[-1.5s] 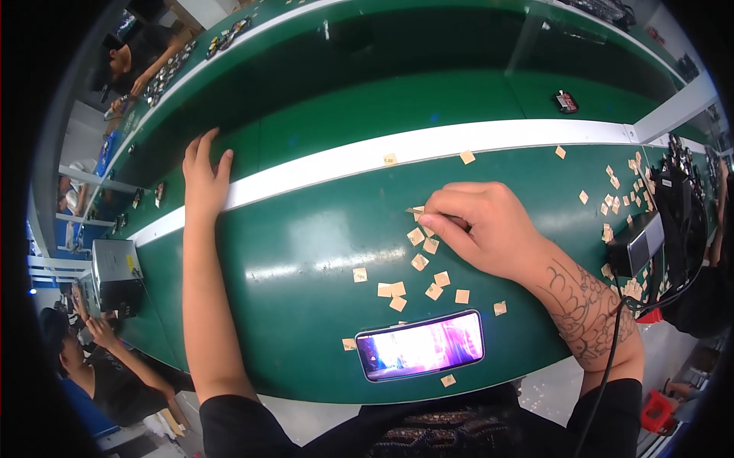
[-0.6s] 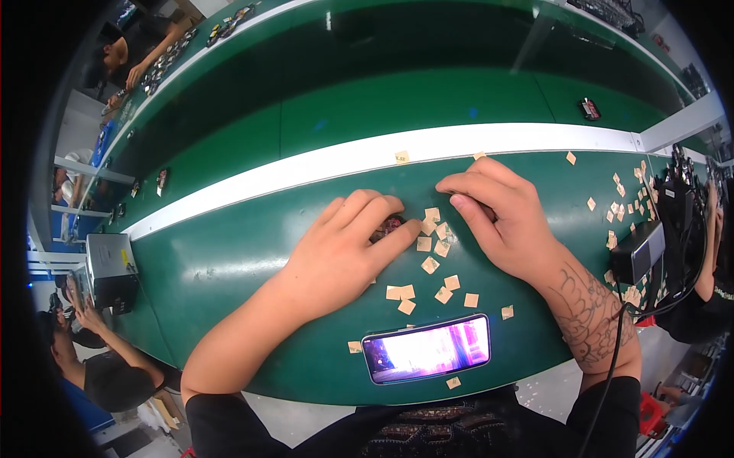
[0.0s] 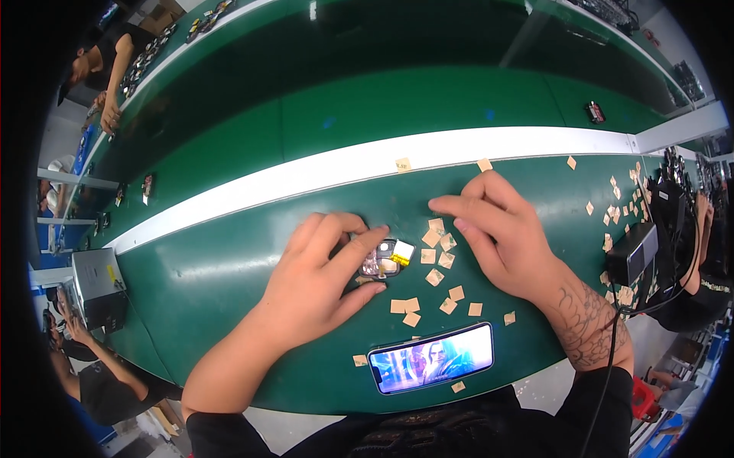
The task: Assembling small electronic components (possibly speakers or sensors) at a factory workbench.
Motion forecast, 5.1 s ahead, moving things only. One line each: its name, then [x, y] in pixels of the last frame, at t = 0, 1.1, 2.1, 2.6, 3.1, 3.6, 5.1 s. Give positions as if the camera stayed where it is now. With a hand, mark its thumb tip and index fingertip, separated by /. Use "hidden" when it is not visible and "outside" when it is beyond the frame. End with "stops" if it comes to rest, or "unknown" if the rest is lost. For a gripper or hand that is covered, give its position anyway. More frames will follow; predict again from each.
small black electronic module with pink circuit board: [382, 259] [388, 279] [382, 288] [382, 287] [381, 291] [388, 300] [443, 257]
metal tweezers: hidden [440, 244] [430, 258] [436, 265] [438, 271] [435, 273] [444, 234]
left hand: [371, 292]/[382, 225] [397, 293]/[399, 252] [399, 294]/[395, 276] [397, 297]/[392, 274] [395, 296]/[397, 270] [397, 294]/[396, 271] [411, 250]/[407, 221]
right hand: [462, 222]/[437, 204] [438, 263]/[429, 236] [428, 272]/[413, 256] [421, 275]/[409, 256] [421, 274]/[410, 257] [423, 274]/[411, 266] [419, 238]/[419, 227]

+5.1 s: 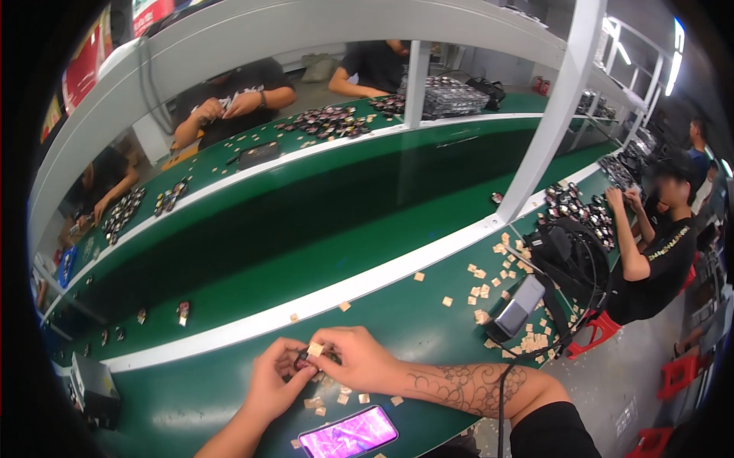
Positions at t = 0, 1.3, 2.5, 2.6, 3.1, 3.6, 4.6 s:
small black electronic module with pink circuit board: [305, 360] [256, 291] stops
small black electronic module with pink circuit board: [183, 311] hidden [265, 372] [266, 373] [278, 374] [275, 372] [273, 377]
metal tweezers: [329, 354] hidden hidden hidden [339, 357] [346, 357] [337, 365]
left hand: [315, 368]/[307, 351] [205, 311]/[195, 283] [309, 382]/[305, 347] [313, 384]/[307, 351] [316, 387]/[312, 369] [318, 391]/[316, 374] [316, 390]/[306, 365]
right hand: [313, 358]/[312, 352] [321, 419]/[306, 386] [342, 372]/[322, 367] [339, 371]/[323, 368] [330, 367]/[324, 354] [337, 371]/[325, 357] [328, 371]/[320, 363]

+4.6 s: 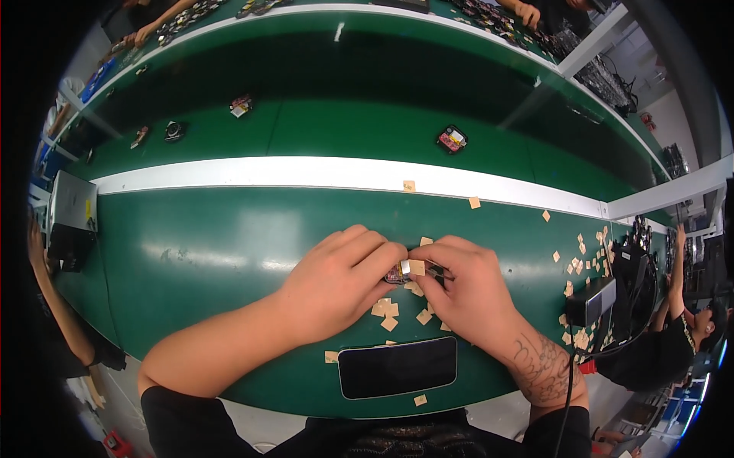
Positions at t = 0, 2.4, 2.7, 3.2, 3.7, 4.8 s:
small black electronic module with pink circuit board: [400, 271] [470, 102] stops
small black electronic module with pink circuit board: [241, 105] [412, 245] [398, 279] [410, 260] [420, 255] [406, 264]
metal tweezers: [436, 270] hidden hidden hidden [434, 258] [419, 284]
left hand: [389, 290]/[402, 255] [375, 257]/[386, 219] [381, 274]/[393, 234] [385, 281]/[399, 238] [389, 283]/[402, 238] [373, 295]/[387, 277]
right hand: [419, 272]/[414, 258] [431, 235]/[421, 207] [415, 269]/[401, 260] [430, 279]/[423, 264] [434, 267]/[429, 252] [427, 288]/[411, 261]

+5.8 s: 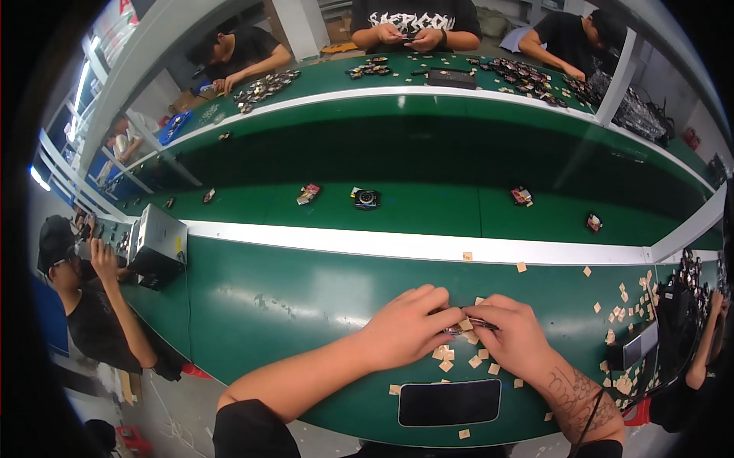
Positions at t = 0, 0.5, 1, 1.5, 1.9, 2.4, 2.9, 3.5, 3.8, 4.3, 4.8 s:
small black electronic module with pink circuit board: [458, 326] [468, 326] [464, 318] [472, 318] [488, 320] [490, 294] [447, 316] [471, 305] [500, 271] [511, 233] [511, 233]
small black electronic module with round lens: [366, 199] [366, 199] [366, 199] [366, 199] [366, 199] [366, 199] [366, 199] [366, 199] [366, 199] [366, 199] [475, 200]
metal tweezers: [482, 323] [494, 313] hidden hidden hidden hidden hidden [489, 332] [489, 332] [484, 323] hidden
left hand: [449, 339]/[456, 321] [467, 331]/[468, 316] [463, 324]/[464, 302] [464, 324]/[465, 306] [474, 329]/[470, 316] [488, 299]/[482, 289] [448, 333]/[458, 293] [449, 333]/[455, 303] [454, 318]/[466, 278] [459, 317]/[466, 266] [458, 210]/[479, 183]
right hand: [472, 327]/[465, 312] [483, 320]/[477, 309] [486, 307]/[483, 301] [488, 303]/[487, 299] [488, 306]/[486, 290] [503, 287]/[506, 274] [466, 316]/[469, 292] [478, 332]/[478, 323] [476, 332]/[482, 327] [473, 324]/[482, 322] [483, 296]/[487, 282]

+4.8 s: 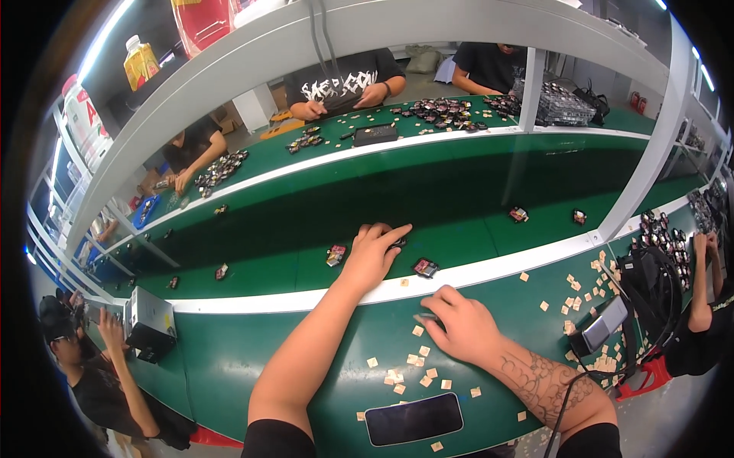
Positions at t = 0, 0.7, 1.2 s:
small black electronic module with round lens: [396, 243] [398, 328] [385, 330]
left hand: [395, 253]/[408, 225] [403, 348]/[396, 331] [402, 347]/[401, 323]
right hand: [428, 321]/[428, 309] [433, 323]/[431, 317] [431, 348]/[426, 340]

